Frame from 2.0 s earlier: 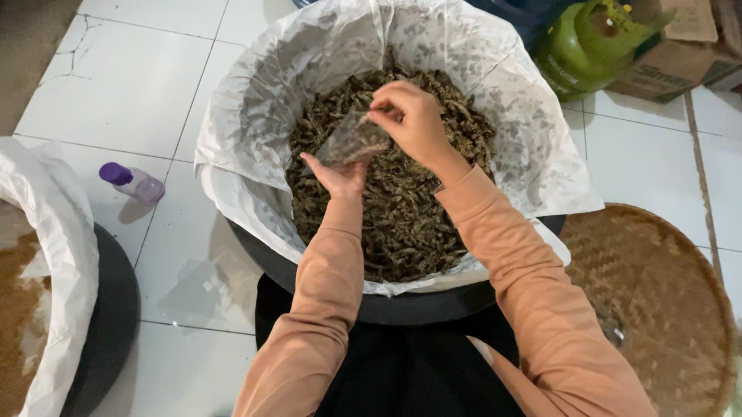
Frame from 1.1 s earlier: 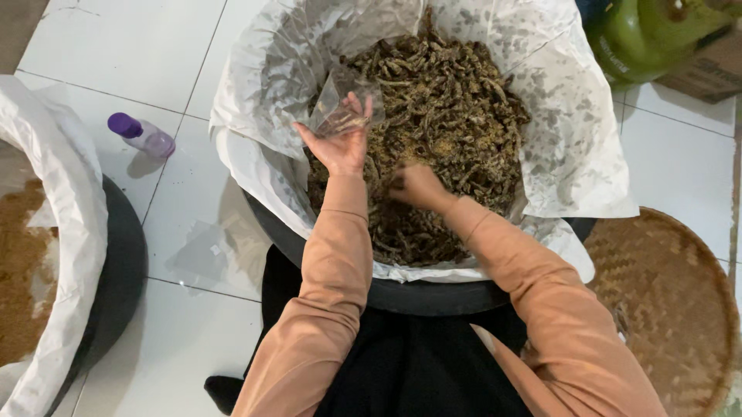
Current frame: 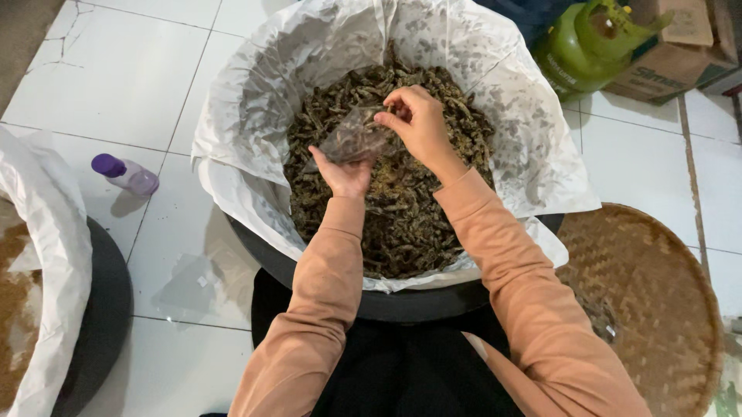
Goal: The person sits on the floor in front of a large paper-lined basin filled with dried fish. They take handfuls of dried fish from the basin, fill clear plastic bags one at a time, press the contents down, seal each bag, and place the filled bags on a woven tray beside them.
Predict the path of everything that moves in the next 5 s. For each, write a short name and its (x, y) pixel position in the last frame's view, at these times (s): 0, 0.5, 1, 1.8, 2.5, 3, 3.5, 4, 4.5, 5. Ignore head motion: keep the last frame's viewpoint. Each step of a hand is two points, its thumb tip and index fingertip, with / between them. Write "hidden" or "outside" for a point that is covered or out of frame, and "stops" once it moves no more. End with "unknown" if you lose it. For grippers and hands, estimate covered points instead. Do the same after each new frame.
clear plastic bag: (355, 137) (343, 122) (348, 127) (334, 130) (369, 140) (361, 139) (332, 134) (351, 137) (385, 139) (615, 276)
handful of dried fish: hidden hidden hidden hidden hidden hidden (353, 198) (429, 130) hidden hidden
left hand: (310, 148)/(341, 129) (299, 125)/(316, 110) (313, 121)/(332, 111) (300, 127)/(316, 115) (351, 133)/(367, 129) (339, 131)/(355, 125) (300, 126)/(318, 116) (320, 132)/(339, 121) (390, 145)/(413, 146) (100, 233)/(67, 241)
right hand: (375, 119)/(387, 107) (394, 153)/(401, 152) (381, 149)/(379, 141) (367, 210)/(360, 198) (386, 149)/(392, 141) (409, 149)/(396, 131) (353, 214)/(337, 204) (410, 134)/(428, 127) (405, 182)/(406, 141) (590, 296)/(631, 289)

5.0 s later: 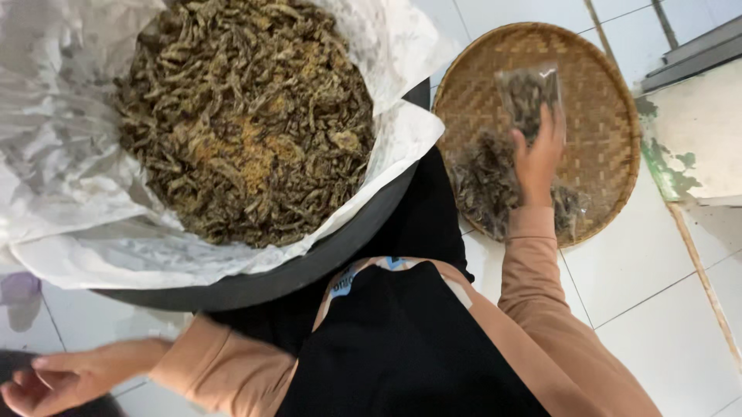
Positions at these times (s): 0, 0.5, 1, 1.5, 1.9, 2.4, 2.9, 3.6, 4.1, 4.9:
clear plastic bag: (529, 102) (461, 155) (469, 156) hidden hidden hidden hidden hidden hidden hidden
clear plastic bag: hidden hidden hidden (167, 232) (241, 114) (197, 120) (183, 111) (184, 133) (201, 122) (203, 106)
left hand: (26, 360)/outside (193, 320)/(177, 316) (190, 321)/(182, 318) (153, 266)/(160, 254) (269, 121)/(236, 142) (314, 147)/(257, 111) (221, 128)/(174, 84) (116, 174)/(120, 164) (145, 158)/(155, 141) (166, 149)/(186, 126)
right hand: (515, 133)/(546, 106) (455, 161)/(460, 150) (485, 169)/(482, 161) (386, 106)/(383, 98) (302, 112)/(286, 110) (292, 147)/(264, 132) (216, 145)/(174, 145) (335, 176)/(303, 213) (333, 213)/(317, 237) (324, 177)/(306, 174)

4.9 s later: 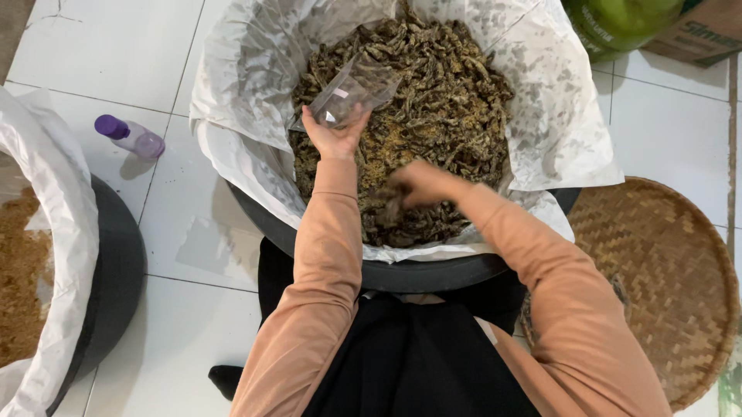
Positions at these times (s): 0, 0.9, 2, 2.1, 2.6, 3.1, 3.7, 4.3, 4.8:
clear plastic bag: (351, 93) (374, 101) (332, 90) (337, 91) (345, 92) (349, 89) (368, 96) (379, 94) (379, 90)
handful of dried fish: (392, 197) (412, 54) hidden hidden hidden hidden hidden hidden hidden
handful of dried fish: hidden hidden hidden hidden hidden (411, 140) (427, 66) (413, 78) (457, 82)
left hand: (305, 107)/(327, 99) (332, 110)/(355, 102) (283, 104)/(323, 88) (289, 102)/(319, 87) (296, 100)/(326, 85) (300, 102)/(327, 87) (322, 104)/(348, 90) (331, 96)/(354, 89) (327, 105)/(341, 89)
right hand: (406, 203)/(394, 192) (396, 77)/(401, 60) (396, 249)/(343, 232) (355, 243)/(328, 227) (352, 236)/(332, 225) (413, 152)/(408, 129) (428, 82)/(432, 59) (425, 101)/(418, 75) (453, 78)/(465, 78)

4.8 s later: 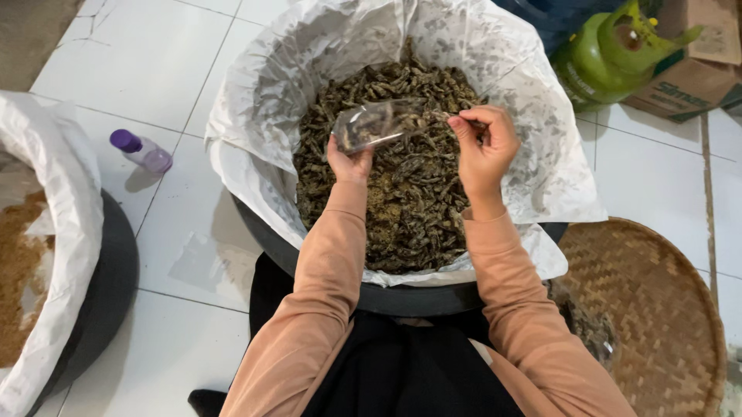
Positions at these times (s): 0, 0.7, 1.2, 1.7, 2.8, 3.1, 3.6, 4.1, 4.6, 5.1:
clear plastic bag: (380, 124) (381, 124) (387, 134) (393, 150) (428, 166) (416, 150) (409, 151) (427, 171) (438, 185) (490, 174)
round woven tray: (624, 329) (624, 329) (624, 329) (624, 329) (624, 329) (615, 346) (613, 334) (580, 305) (589, 311) (589, 311)
handful of dried fish: (454, 119) (413, 130) hidden hidden hidden hidden hidden hidden hidden hidden
left hand: (330, 134)/(344, 121) (336, 123)/(355, 112) (352, 123)/(371, 127) (363, 132)/(383, 130) (406, 150)/(415, 151) (409, 140)/(413, 137) (386, 135)/(401, 133) (405, 152)/(419, 156) (420, 168)/(434, 172) (342, 171)/(335, 142)
right hand: (450, 115)/(462, 116) (422, 140)/(424, 137) (532, 271)/(539, 268) (514, 404)/(506, 407) (550, 379)/(514, 369) (533, 360)/(496, 350) (509, 343)/(502, 347) (505, 365)/(502, 364) (475, 263)/(466, 240) (471, 225)/(496, 197)

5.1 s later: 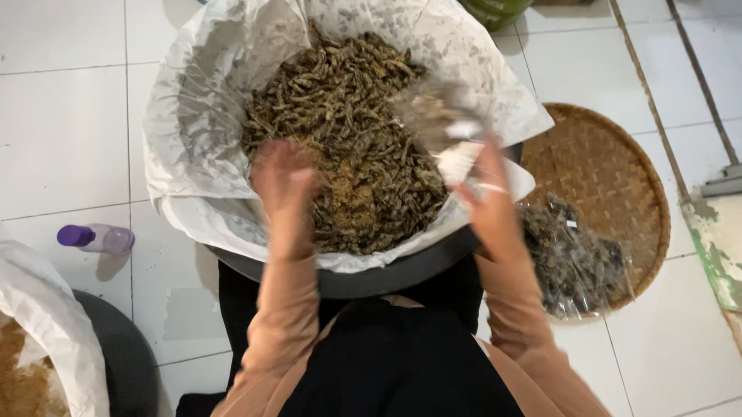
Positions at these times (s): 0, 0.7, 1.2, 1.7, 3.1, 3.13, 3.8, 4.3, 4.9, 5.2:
clear plastic bag: (444, 125) (528, 224) hidden hidden hidden hidden hidden hidden hidden hidden
clear plastic bag: hidden hidden (201, 289) (284, 122) (342, 79) (339, 73) (286, 78) (312, 106) (376, 71) (342, 100)
left hand: (306, 177)/(288, 151) (234, 283)/(171, 285) (197, 288)/(199, 286) (247, 142)/(225, 139) (297, 96)/(302, 105) (298, 98)/(302, 106) (334, 106)/(317, 111) (339, 101)/(332, 106) (390, 148)/(373, 93) (322, 95)/(304, 75)
right hand: (445, 179)/(458, 145) (512, 210)/(529, 197) (535, 154)/(586, 183) (373, 88)/(393, 58) (349, 118)/(349, 102) (345, 125)/(342, 110) (351, 126)/(338, 103) (354, 124)/(340, 105) (383, 91)/(388, 57) (356, 122)/(346, 88)

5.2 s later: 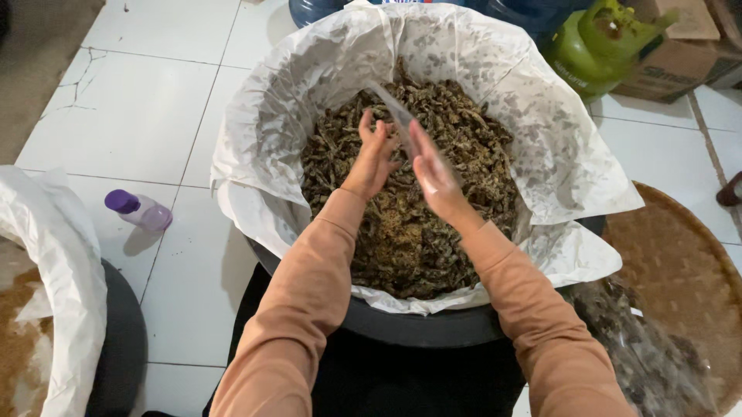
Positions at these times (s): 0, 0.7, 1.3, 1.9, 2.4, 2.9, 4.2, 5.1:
clear plastic bag: (408, 133) (334, 130) (371, 130) (388, 130) (383, 130) (389, 133) (374, 123) (371, 127)
handful of dried fish: hidden hidden hidden (504, 59) (429, 91) (433, 103) (463, 80) (410, 134)
left hand: (389, 124)/(373, 105) (285, 104)/(281, 107) (319, 119)/(344, 126) (329, 133)/(367, 135) (329, 136)/(373, 127) (334, 133)/(373, 132) (312, 136)/(348, 125) (323, 124)/(347, 108)
right hand: (417, 156)/(414, 123) (398, 169)/(396, 138) (401, 168)/(392, 129) (479, 59)/(494, 48) (405, 97)/(416, 82) (420, 69)/(421, 70) (453, 90)/(462, 74) (408, 144)/(411, 137)

